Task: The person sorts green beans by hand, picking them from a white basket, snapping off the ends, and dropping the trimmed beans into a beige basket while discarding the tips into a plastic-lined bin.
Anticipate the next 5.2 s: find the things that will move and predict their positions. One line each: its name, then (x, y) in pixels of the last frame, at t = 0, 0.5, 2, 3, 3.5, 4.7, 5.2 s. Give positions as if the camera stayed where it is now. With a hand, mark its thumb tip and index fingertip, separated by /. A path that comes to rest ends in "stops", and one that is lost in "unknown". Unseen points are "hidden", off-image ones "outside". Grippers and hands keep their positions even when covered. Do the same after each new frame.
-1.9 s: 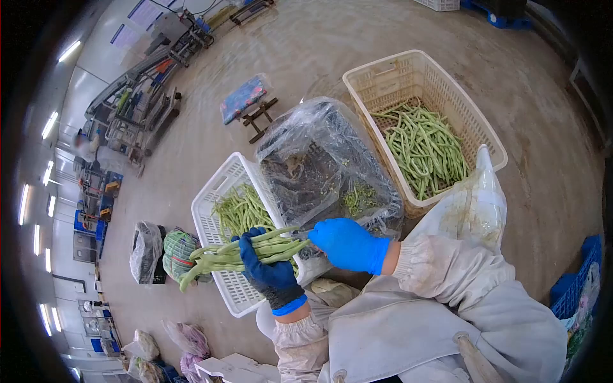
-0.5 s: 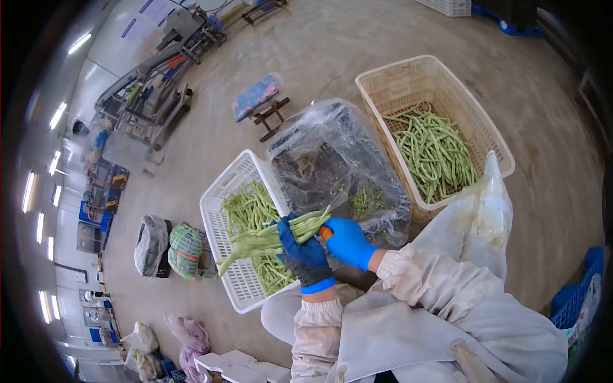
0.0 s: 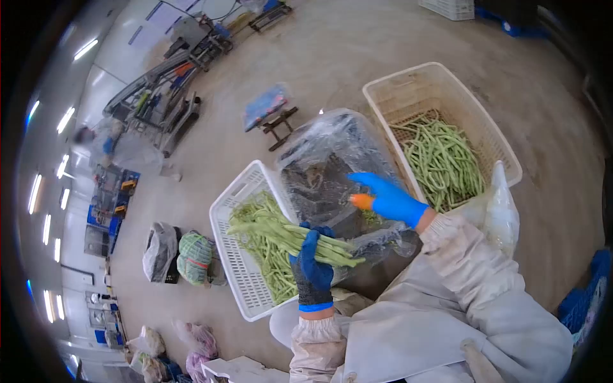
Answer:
bunch of green beans: (295, 239) (339, 245) (329, 247) (355, 200) (437, 157) hidden hidden
left hand: (311, 237)/(306, 227) (353, 256)/(353, 245) (330, 239)/(324, 228) (365, 205)/(368, 196) (430, 145)/(445, 148) (255, 272)/(253, 259) (295, 283)/(288, 271)
right hand: (356, 203)/(351, 177) (362, 128)/(356, 128) (378, 239)/(376, 235) (373, 194)/(369, 183) (443, 135)/(437, 137) (400, 176)/(396, 167) (356, 234)/(355, 226)

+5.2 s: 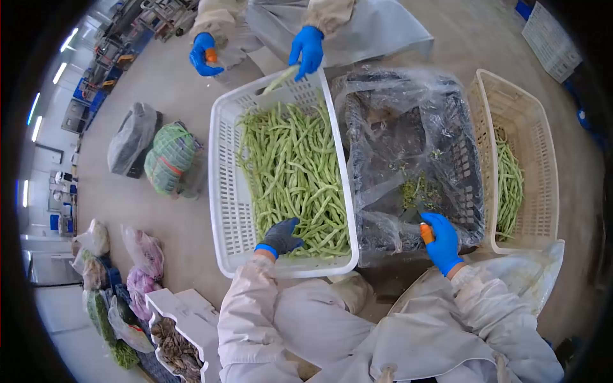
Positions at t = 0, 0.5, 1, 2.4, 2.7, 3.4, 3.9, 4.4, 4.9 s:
bunch of green beans: hidden hidden (288, 212) (364, 271) (438, 315) (429, 323) (423, 313) (440, 323) (441, 347)
left hand: (302, 243)/(296, 222) (305, 233)/(304, 223) (287, 225)/(285, 217) (360, 254)/(365, 226) (456, 304)/(451, 275) (456, 306)/(450, 287) (437, 298)/(431, 281) (455, 314)/(454, 296) (461, 332)/(467, 317)
right hand: (425, 227)/(426, 216) (420, 228)/(422, 217) (420, 229)/(422, 221) (444, 333)/(458, 278) (488, 317)/(482, 284) (482, 322)/(478, 318) (481, 300)/(480, 292) (499, 304)/(519, 286) (484, 312)/(483, 310)

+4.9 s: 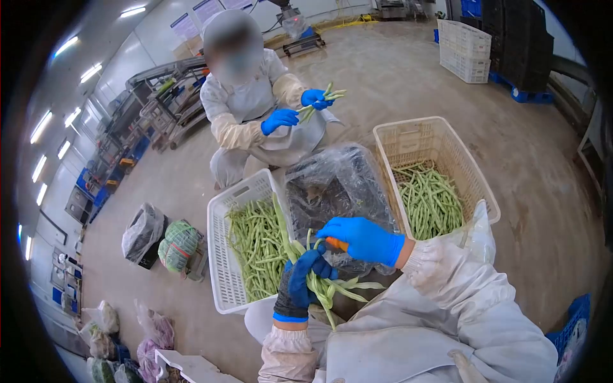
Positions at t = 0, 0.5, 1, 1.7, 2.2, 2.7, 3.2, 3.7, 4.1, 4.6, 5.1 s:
bunch of green beans: (310, 270) (320, 271) (327, 266) (332, 270) (331, 268) (335, 266) (337, 267) (336, 270) (335, 271) (334, 272) (338, 267)
left hand: (311, 253)/(323, 251) (327, 257)/(335, 257) (335, 256)/(342, 253) (342, 260)/(347, 264) (343, 258)/(346, 260) (347, 255)/(346, 260) (350, 262)/(347, 259) (349, 268)/(345, 266) (346, 269)/(345, 267) (346, 267)/(343, 267) (350, 258)/(348, 258)
right hand: (332, 244)/(318, 236) (341, 232)/(326, 221) (343, 231)/(339, 227) (344, 247)/(329, 244) (355, 227)/(346, 219) (350, 235)/(345, 229) (343, 240)/(335, 237) (346, 255)/(336, 254) (364, 214)/(359, 209) (368, 211)/(357, 205) (389, 182)/(385, 177)

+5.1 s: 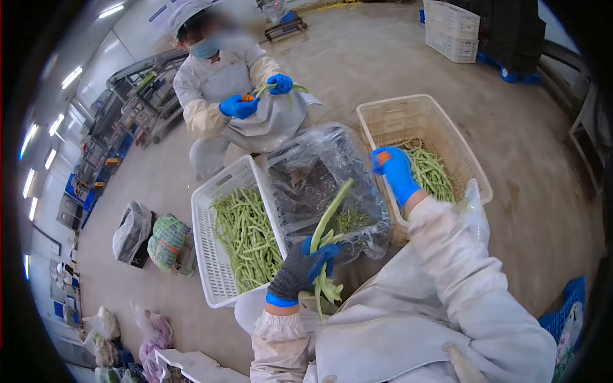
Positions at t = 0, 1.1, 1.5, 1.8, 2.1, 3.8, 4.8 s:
bunch of green beans: (322, 257) (276, 251) (283, 251) (285, 248) (279, 238) (259, 251) (254, 255)
left hand: (334, 246)/(333, 246) (279, 240)/(287, 243) (276, 240)/(285, 243) (281, 239)/(289, 241) (283, 238)/(275, 242) (246, 247)/(241, 242) (226, 253)/(230, 242)
right hand: (373, 163)/(369, 158) (303, 259)/(300, 257) (300, 260)/(295, 259) (302, 258)/(298, 256) (314, 244)/(312, 242) (322, 206)/(313, 183) (332, 185)/(325, 177)

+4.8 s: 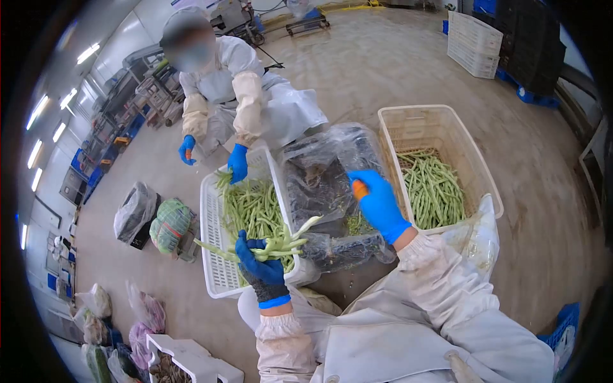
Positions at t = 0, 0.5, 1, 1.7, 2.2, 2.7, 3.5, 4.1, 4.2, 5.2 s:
bunch of green beans: (268, 249) (279, 255) (272, 249) (270, 254) (279, 257) (298, 252) (317, 249) (304, 241) (304, 240) (387, 187)
left hand: (239, 243)/(243, 232) (255, 235)/(263, 224) (242, 240)/(249, 232) (241, 245)/(248, 235) (247, 245)/(250, 231) (282, 239)/(287, 229) (329, 248)/(325, 238) (309, 231)/(311, 224) (301, 227)/(306, 219) (380, 176)/(389, 169)
right hand: (357, 184)/(351, 176) (325, 238)/(316, 236) (338, 222)/(327, 214) (344, 212)/(339, 200) (344, 251)/(338, 248) (367, 236)/(362, 230) (349, 227)/(338, 223) (383, 184)/(378, 174) (381, 188)/(378, 171) (418, 182)/(412, 175)

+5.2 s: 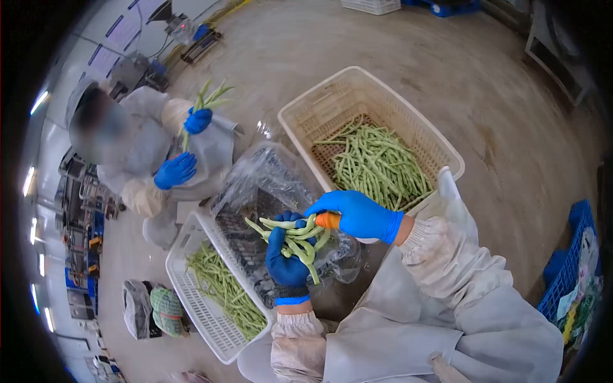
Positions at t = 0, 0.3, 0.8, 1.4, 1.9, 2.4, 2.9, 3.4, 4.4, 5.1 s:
bunch of green beans: (292, 239) (320, 194) hidden hidden hidden hidden hidden hidden hidden hidden
single curved green bean: hidden hidden hidden hidden hidden hidden (280, 225) (255, 290) (252, 284) (265, 210)
left hand: (277, 233)/(286, 214) (303, 185)/(312, 169) (238, 227)/(248, 215) (231, 313)/(232, 308) (226, 307)/(228, 303) (230, 286)/(230, 275) (282, 222)/(296, 214) (266, 289)/(281, 287) (255, 282)/(266, 271) (285, 219)/(279, 199)
right hand: (320, 224)/(310, 216) (390, 128)/(384, 117) (401, 117)/(394, 111) (306, 281)/(298, 274) (398, 168)/(401, 167) (386, 176)/(392, 177) (316, 237)/(306, 227) (267, 263)/(250, 251) (293, 293)/(292, 290) (308, 253)/(304, 247)

